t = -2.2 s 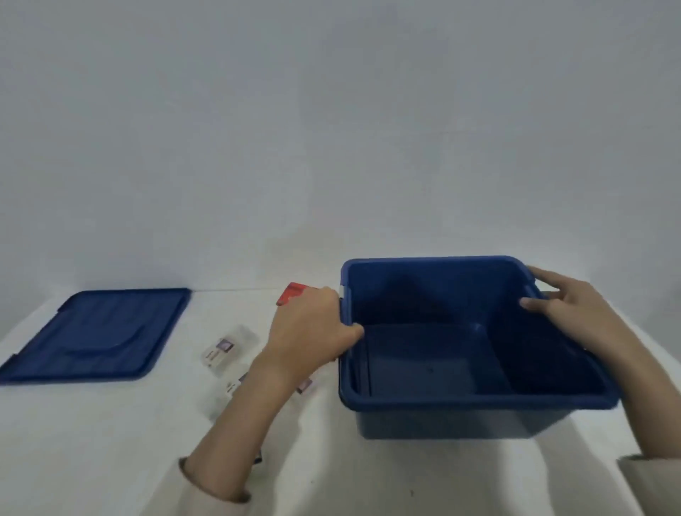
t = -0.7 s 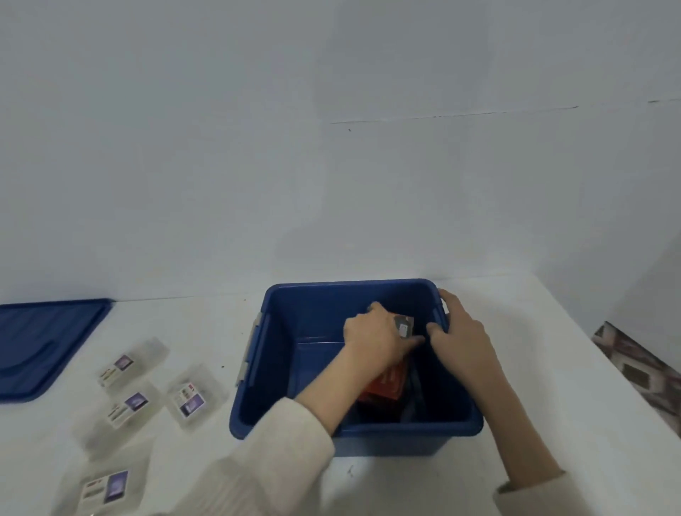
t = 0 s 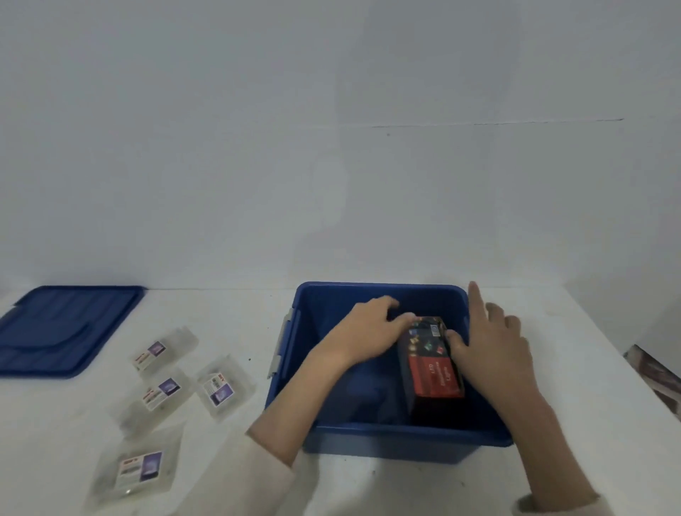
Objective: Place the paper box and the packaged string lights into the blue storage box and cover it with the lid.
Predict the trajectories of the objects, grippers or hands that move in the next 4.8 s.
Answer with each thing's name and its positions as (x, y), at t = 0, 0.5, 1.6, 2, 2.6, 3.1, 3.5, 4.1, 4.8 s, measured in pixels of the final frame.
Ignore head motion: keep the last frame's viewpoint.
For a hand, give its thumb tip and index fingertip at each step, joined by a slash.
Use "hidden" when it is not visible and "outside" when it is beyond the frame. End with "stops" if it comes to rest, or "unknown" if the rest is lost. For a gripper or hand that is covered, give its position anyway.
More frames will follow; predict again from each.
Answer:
clear pack of string lights: (164, 350) hidden (353, 323) (346, 365) (345, 366) (338, 355) stops
clear pack of string lights: (222, 387) (222, 387) (414, 289) (373, 327) (372, 365) (375, 358) stops
clear pack of string lights: (153, 400) (153, 400) (153, 400) (153, 400) (153, 400) (153, 400) (153, 400) (166, 400) (343, 339)
clear pack of string lights: (138, 467) (138, 467) (138, 467) (138, 467) (138, 467) (138, 467) (138, 467) (156, 477) (391, 264)
left hand: (413, 314)/(399, 306) (175, 342)/(169, 310) (360, 333)/(359, 291) (351, 351)/(346, 333) (337, 352)/(348, 333) (338, 330)/(342, 323) (171, 350)/(181, 334) (147, 428)/(178, 363) (343, 360)/(345, 319)
right hand: (451, 326)/(472, 280) (190, 400)/(186, 342) (385, 294)/(408, 250) (365, 330)/(370, 299) (362, 375)/(365, 351) (361, 340)/(352, 309) (117, 474)/(113, 425) (192, 472)/(154, 443) (389, 283)/(397, 214)

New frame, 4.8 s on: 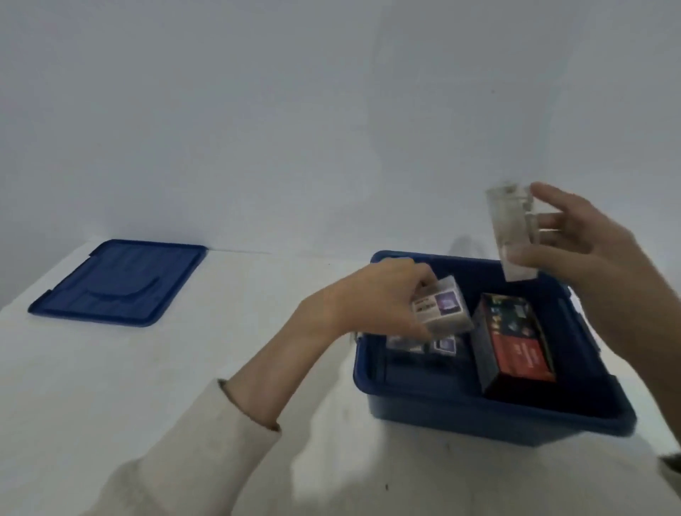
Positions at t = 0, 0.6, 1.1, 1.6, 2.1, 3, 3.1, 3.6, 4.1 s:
clear pack of string lights: (442, 310) (421, 375) (419, 374) (415, 383) (428, 387) (420, 380) stops
clear pack of string lights: (513, 232) (459, 346) (456, 369) (451, 383) (462, 358) (459, 343) (454, 350) (459, 389) (460, 378)
left hand: (440, 331)/(437, 290) (405, 355)/(413, 350) (403, 358)/(414, 344) (409, 357)/(415, 345) (431, 375)/(420, 360) (401, 350)/(406, 347) (403, 350)/(405, 348) (405, 348)/(409, 347) (414, 339)/(418, 336)
right hand: (503, 253)/(522, 176) (465, 371)/(441, 322) (468, 378)/(439, 342) (465, 378)/(448, 365) (458, 380)/(422, 297) (444, 354)/(427, 309) (438, 367)/(431, 330) (443, 379)/(447, 369) (454, 380)/(441, 367)

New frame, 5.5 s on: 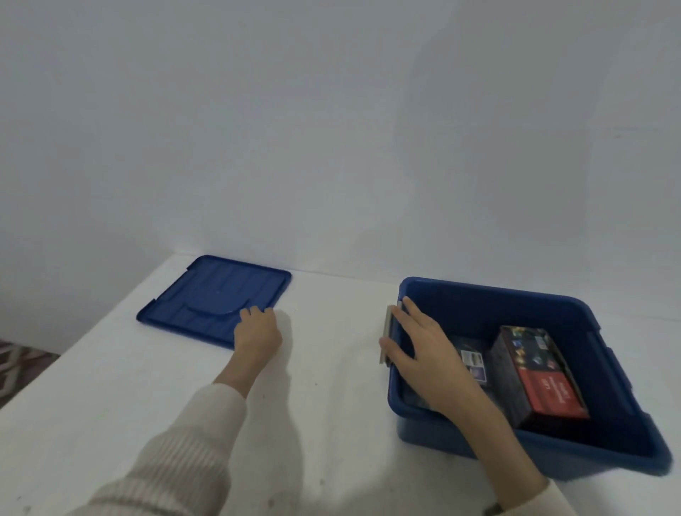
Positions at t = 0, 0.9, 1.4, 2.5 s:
blue lid with handle: (216, 299) (396, 139) (541, 363) (557, 389)
left hand: (265, 324)/(264, 316) (316, 105)/(327, 69) (402, 327)/(405, 333) (404, 334)/(393, 298)
right hand: (381, 334)/(390, 298) (504, 246)/(537, 212) (615, 355)/(587, 342) (614, 379)/(596, 385)

